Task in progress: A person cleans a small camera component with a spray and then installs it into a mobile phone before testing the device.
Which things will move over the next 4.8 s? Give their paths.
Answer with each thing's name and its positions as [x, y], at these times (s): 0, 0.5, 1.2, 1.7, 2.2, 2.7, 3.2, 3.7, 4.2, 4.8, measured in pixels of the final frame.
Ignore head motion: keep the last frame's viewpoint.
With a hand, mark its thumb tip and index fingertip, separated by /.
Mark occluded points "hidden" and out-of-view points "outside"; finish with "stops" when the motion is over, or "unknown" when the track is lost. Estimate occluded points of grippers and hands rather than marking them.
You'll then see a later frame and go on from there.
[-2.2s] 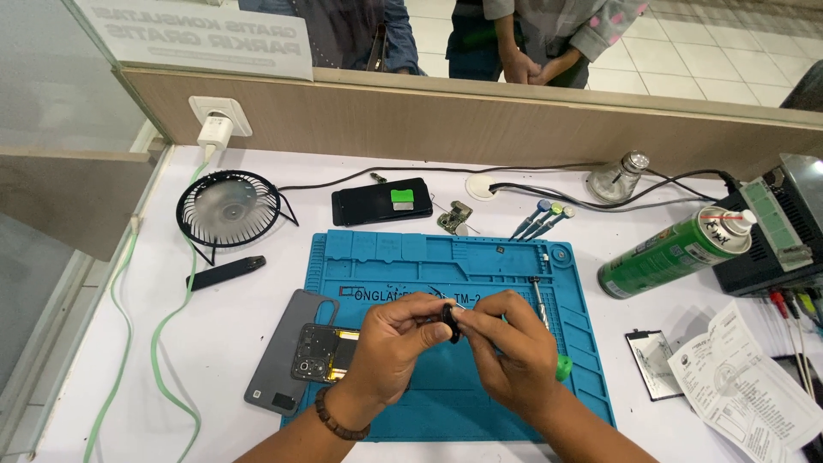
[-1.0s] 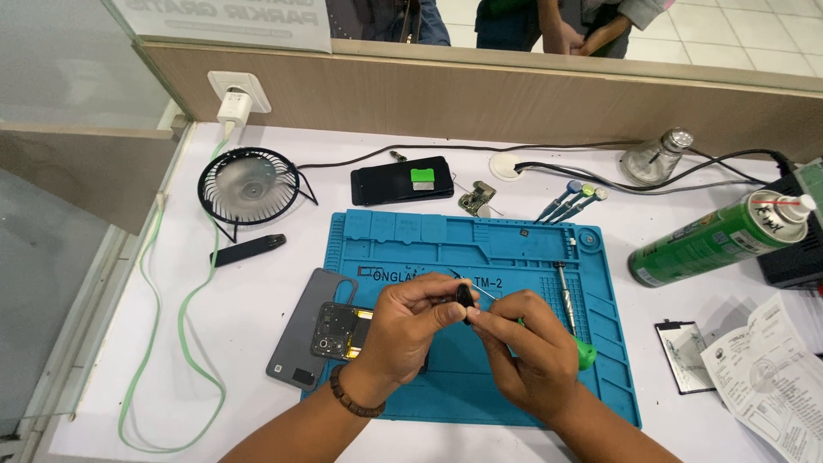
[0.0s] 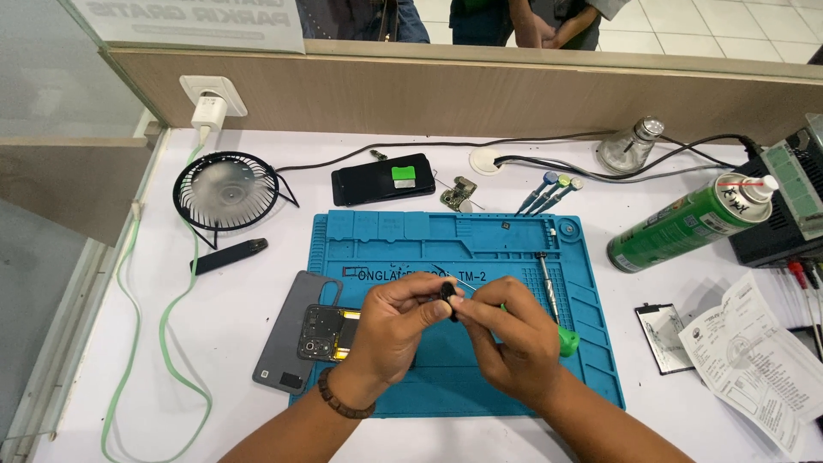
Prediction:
black camera lens cover: [449, 300] [450, 301] [422, 273] [404, 282] [411, 294] [421, 297] [420, 289] [424, 293] [413, 274] [416, 287]
small white cleaning cloth: hidden hidden hidden [522, 277] [525, 265] [422, 297] [425, 284] [423, 276] [421, 280] [438, 274]
left hand: [450, 307]/[454, 284] [451, 306]/[455, 285] [421, 276]/[423, 250] [390, 292]/[404, 261] [399, 305]/[416, 275] [413, 306]/[427, 278] [414, 303]/[425, 273] [419, 302]/[427, 277] [416, 286]/[411, 255] [397, 286]/[424, 253]
right hand: [465, 307]/[454, 296] [463, 305]/[454, 294] [501, 273]/[490, 270] [528, 275]/[526, 271] [534, 255]/[529, 252] [442, 302]/[431, 292] [432, 295]/[426, 289] [432, 287]/[422, 284] [422, 291]/[417, 286] [436, 295]/[436, 287]

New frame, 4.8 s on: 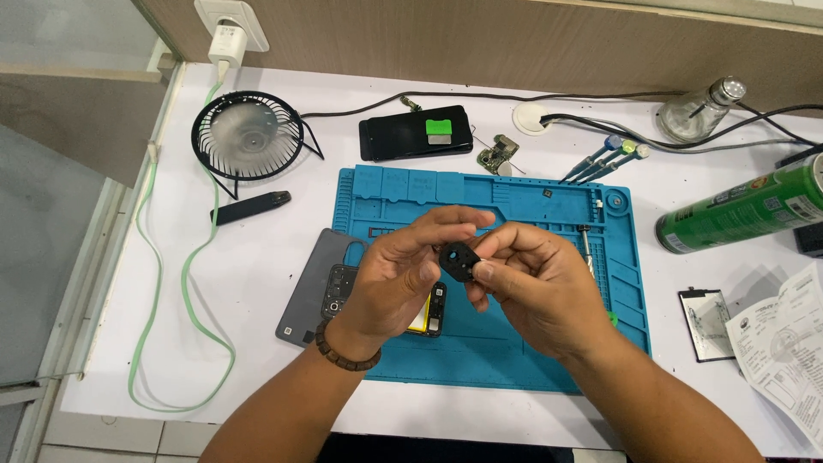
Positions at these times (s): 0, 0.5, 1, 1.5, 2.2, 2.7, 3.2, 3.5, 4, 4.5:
black camera lens cover: [458, 261] [445, 246] [450, 252] [450, 245] [456, 252] [458, 245] [456, 247] [458, 250] [460, 248] [468, 260]
small white cleaning cloth: [484, 249] [500, 244] [458, 247] [471, 245] [488, 244] [477, 249] [470, 246] hidden hidden hidden
left hand: [443, 262]/[473, 225] [436, 254]/[455, 223] [443, 262]/[455, 231] [452, 263]/[447, 231] [462, 270]/[456, 234] [465, 265]/[458, 228] [458, 265]/[457, 230] [458, 266]/[457, 230] [466, 269]/[461, 236] [470, 273]/[465, 240]
right hand: [477, 270]/[476, 261] [497, 251]/[495, 235] [462, 259]/[466, 247] [460, 256]/[458, 245] [478, 255]/[472, 241] [469, 258]/[462, 239] [475, 245]/[462, 240] [471, 252]/[463, 247] [468, 250]/[469, 250] [486, 256]/[479, 254]

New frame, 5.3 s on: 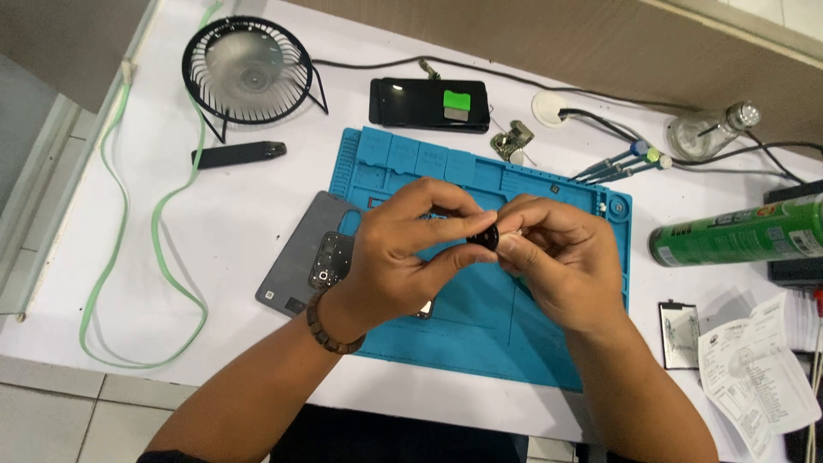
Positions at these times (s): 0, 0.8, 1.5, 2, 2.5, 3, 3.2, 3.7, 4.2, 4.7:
black camera lens cover: [487, 237] [488, 248] [479, 244] [477, 241] [476, 240] [475, 238] [474, 242] [477, 255] [419, 253] [506, 331]
small white cleaning cloth: hidden hidden hidden hidden hidden hidden hidden [521, 250] [537, 289] [563, 263]
left hand: [490, 262]/[492, 226] [491, 262]/[497, 231] [485, 265]/[483, 226] [486, 264]/[483, 225] [484, 263]/[484, 225] [480, 260]/[483, 222] [481, 259]/[481, 223] [478, 271]/[486, 232] [387, 259]/[449, 192] [483, 344]/[531, 307]
right hand: [501, 247]/[494, 242] [502, 247]/[497, 236] [500, 241]/[498, 242] [501, 242]/[501, 245] [498, 241]/[500, 247] [499, 241]/[500, 242] [496, 241]/[496, 240] [513, 257]/[502, 252] [544, 297]/[544, 295] [620, 324]/[574, 288]

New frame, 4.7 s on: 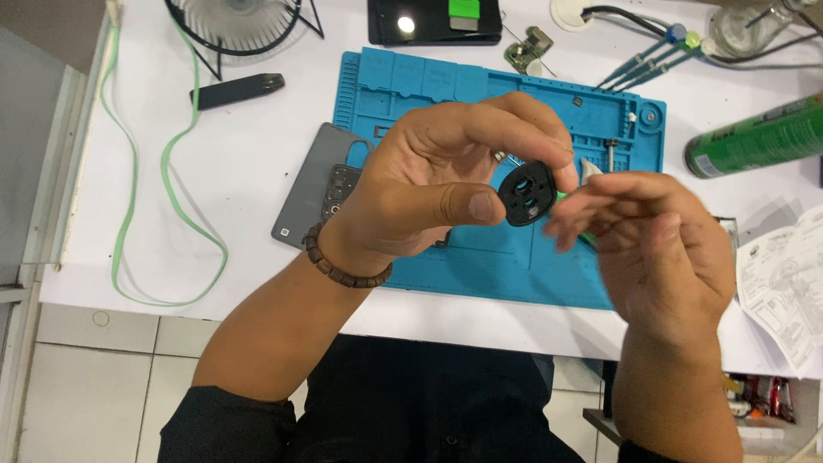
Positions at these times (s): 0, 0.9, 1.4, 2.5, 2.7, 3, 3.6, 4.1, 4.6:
black camera lens cover: [527, 193] outside hidden [799, 284] [725, 255] [587, 241] [569, 233] [442, 229] [484, 209]
smartphone with its back removed: [345, 193] [345, 193] [345, 193] [345, 193] [345, 193] [345, 193] [396, 218] [412, 217] [439, 225]
left hand: [502, 209]/[556, 162] [557, 307]/[584, 279] [497, 321]/[521, 298] [489, 253]/[505, 206] [376, 239]/[377, 153] [349, 250]/[350, 167] [377, 252]/[396, 164] [424, 276]/[408, 158] [454, 271]/[431, 154]
right hand: [658, 208]/[604, 180] outside unknown

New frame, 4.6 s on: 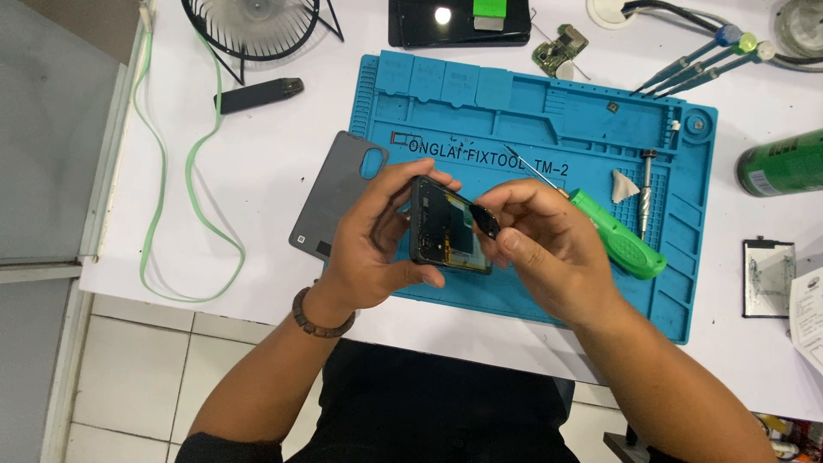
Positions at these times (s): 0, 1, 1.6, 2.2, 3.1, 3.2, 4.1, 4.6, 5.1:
black camera lens cover: [485, 221] [440, 245] [439, 245] [436, 240] [414, 239] [416, 237] [407, 225] [409, 225] [418, 239]
small white cleaning cloth: [624, 186] [624, 186] [624, 186] [624, 186] [624, 186] [624, 186] [416, 231] [420, 227] [620, 129]
smartphone with its back removed: [451, 229] [453, 231] [454, 231] [456, 233] [427, 238] [431, 242] [446, 289] [447, 281] [452, 261]
left hand: [448, 287]/[428, 163] [453, 284]/[443, 167] [448, 285]/[444, 168] [437, 275]/[434, 164] [404, 278]/[417, 163] [399, 269]/[417, 160] [381, 243]/[450, 184] [389, 249]/[448, 184] [389, 264]/[439, 167]
right hand: [494, 234]/[481, 202] [449, 255]/[444, 235] [455, 253]/[444, 242] [449, 273]/[438, 237] [441, 283]/[434, 242] [487, 258]/[493, 201] [428, 244]/[416, 230] [436, 254]/[419, 234] [600, 168]/[628, 117]

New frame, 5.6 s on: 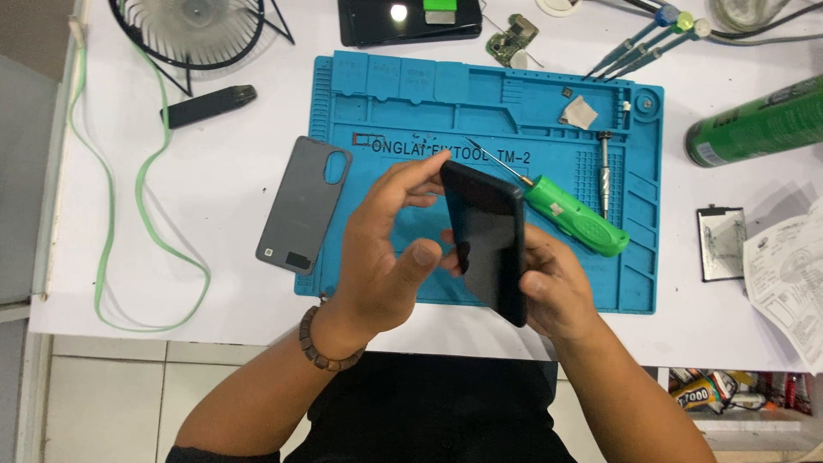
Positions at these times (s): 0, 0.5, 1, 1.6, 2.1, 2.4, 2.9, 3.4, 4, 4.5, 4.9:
smartphone with its back removed: [486, 242] [518, 250] [513, 265] [538, 270] [488, 260] [461, 242] [445, 234] [466, 242] [457, 244] [448, 221] [397, 184]
clear plastic sheet: hidden hidden hidden hidden hidden hidden hidden hidden hidden [575, 132] [457, 134]
left hand: [429, 248]/[443, 159] [501, 262]/[508, 205] [551, 336]/[548, 216] [500, 254]/[549, 207] [442, 210]/[517, 197] [389, 187]/[488, 171] [374, 194]/[474, 160] [394, 203]/[482, 173] [385, 203]/[470, 171] [348, 166]/[480, 135] [278, 137]/[426, 90]
right hand: [522, 280]/[469, 221] [571, 257]/[498, 241] [556, 259]/[473, 261] [593, 281]/[546, 244] outside [493, 313]/[565, 212] [445, 320]/[530, 223] outside outside [680, 192]/[671, 167] [489, 202]/[495, 127]

